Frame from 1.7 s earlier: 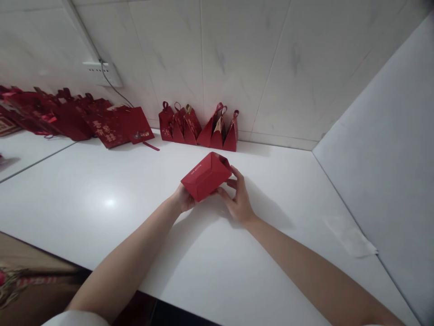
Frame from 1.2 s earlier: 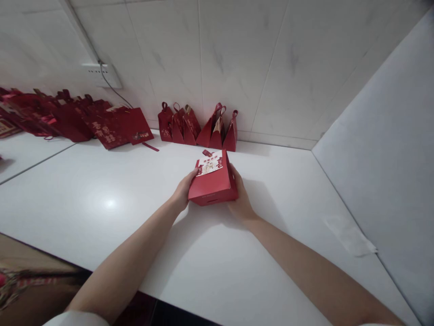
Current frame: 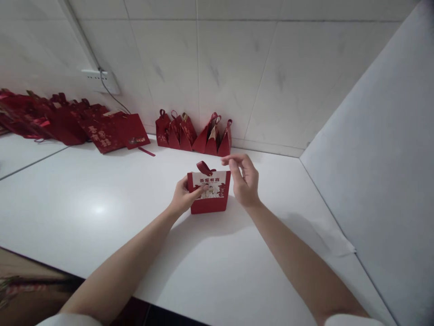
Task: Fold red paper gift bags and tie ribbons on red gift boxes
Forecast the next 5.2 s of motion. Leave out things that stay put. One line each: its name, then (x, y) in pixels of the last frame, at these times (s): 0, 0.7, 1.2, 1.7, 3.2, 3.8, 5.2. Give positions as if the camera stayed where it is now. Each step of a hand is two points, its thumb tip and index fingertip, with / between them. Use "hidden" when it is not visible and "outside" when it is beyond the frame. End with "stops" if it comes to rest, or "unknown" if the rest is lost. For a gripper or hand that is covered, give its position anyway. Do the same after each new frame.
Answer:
red gift box with white illustrated panel: (209, 191) (209, 192) (213, 194) (214, 195) (209, 202) stops
left hand: (208, 187)/(204, 180) (208, 187)/(204, 179) (206, 184)/(210, 171) (207, 186)/(208, 176) (206, 185)/(206, 182) stops
right hand: (233, 162)/(226, 159) (214, 168)/(214, 156) (215, 166)/(211, 161) (215, 175)/(214, 178) (207, 173)/(208, 172) (211, 178)/(215, 183) (211, 177)/(214, 181)

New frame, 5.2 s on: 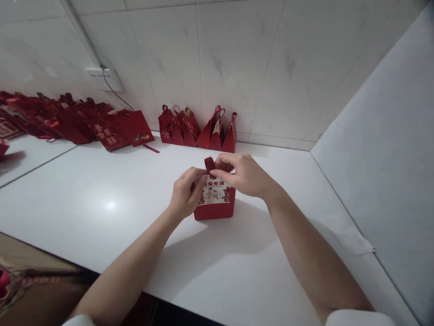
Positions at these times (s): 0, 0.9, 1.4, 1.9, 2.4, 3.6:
left hand: (205, 178)/(209, 177) (209, 182)/(208, 182) (209, 181)/(208, 182) (207, 181)/(205, 182) (214, 185)/(206, 181) (210, 183)/(210, 181)
right hand: (214, 172)/(217, 176) (218, 180)/(221, 182) (221, 177)/(219, 183) (220, 176)/(216, 181) (212, 171)/(207, 167) (213, 177)/(209, 177)

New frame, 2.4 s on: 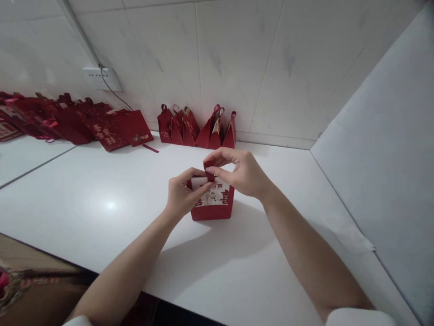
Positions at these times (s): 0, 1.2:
right hand: (211, 170)/(206, 166) (211, 177)/(208, 177)

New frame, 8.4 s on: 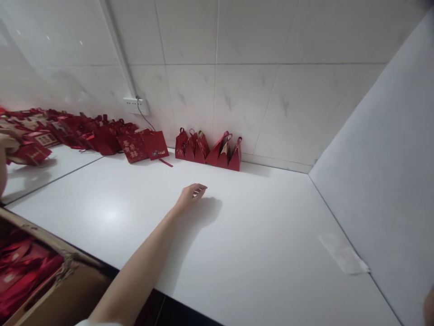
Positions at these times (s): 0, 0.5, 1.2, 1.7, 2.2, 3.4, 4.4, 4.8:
red floral gift box with gold characters: (235, 158) (235, 158) (240, 160) (228, 201) (231, 203) (232, 200) (224, 192) (223, 192)
left hand: (203, 193)/(207, 192) (203, 196)/(207, 196) (203, 193)/(206, 193) (223, 210)/(224, 190) (224, 210)/(224, 195) (221, 201)/(224, 194) (211, 192)/(215, 193) (212, 193)/(216, 194)

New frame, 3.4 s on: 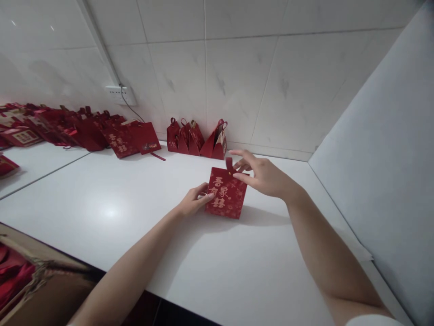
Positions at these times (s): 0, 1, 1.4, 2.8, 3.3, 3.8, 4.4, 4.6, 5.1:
red floral gift box with gold characters: (226, 193) (218, 184) (217, 184) (218, 183) (222, 181) (208, 176) (214, 187) (214, 188) (223, 194)
left hand: (215, 194)/(218, 187) (204, 185)/(209, 186) (205, 186)/(210, 187) (204, 183)/(209, 184) (221, 198)/(208, 173) (194, 180)/(209, 180) (208, 191)/(218, 191) (208, 192)/(219, 193) (210, 191)/(219, 201)
right hand: (237, 175)/(230, 153) (227, 195)/(229, 193) (228, 195)/(229, 193) (230, 193)/(231, 191) (229, 197)/(232, 186) (221, 208)/(229, 180) (224, 202)/(226, 182) (223, 203)/(225, 183) (233, 199)/(240, 180)

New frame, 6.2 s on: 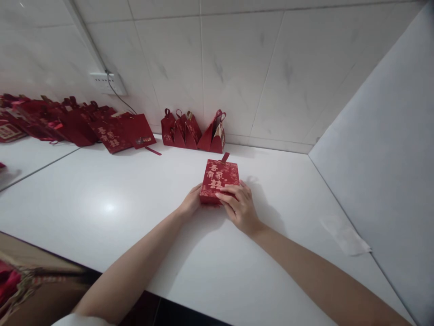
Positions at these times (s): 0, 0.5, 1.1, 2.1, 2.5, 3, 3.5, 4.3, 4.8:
red floral gift box with gold characters: (220, 182) (215, 173) (210, 179) (215, 205) (215, 205) (214, 205) (214, 204) (213, 200) (213, 200)
left hand: (209, 182)/(217, 184) (208, 184)/(214, 178) (203, 178)/(208, 178) (213, 193)/(215, 194) (213, 192)/(213, 195) (213, 191)/(212, 197) (212, 190)/(212, 192) (209, 188)/(201, 197) (210, 188)/(202, 196)
right hand: (225, 201)/(216, 196) (228, 198)/(238, 174) (219, 206)/(223, 191) (223, 208)/(219, 193) (223, 207)/(217, 193) (222, 207)/(215, 194) (225, 206)/(220, 194) (299, 228)/(302, 235) (287, 224)/(294, 229)

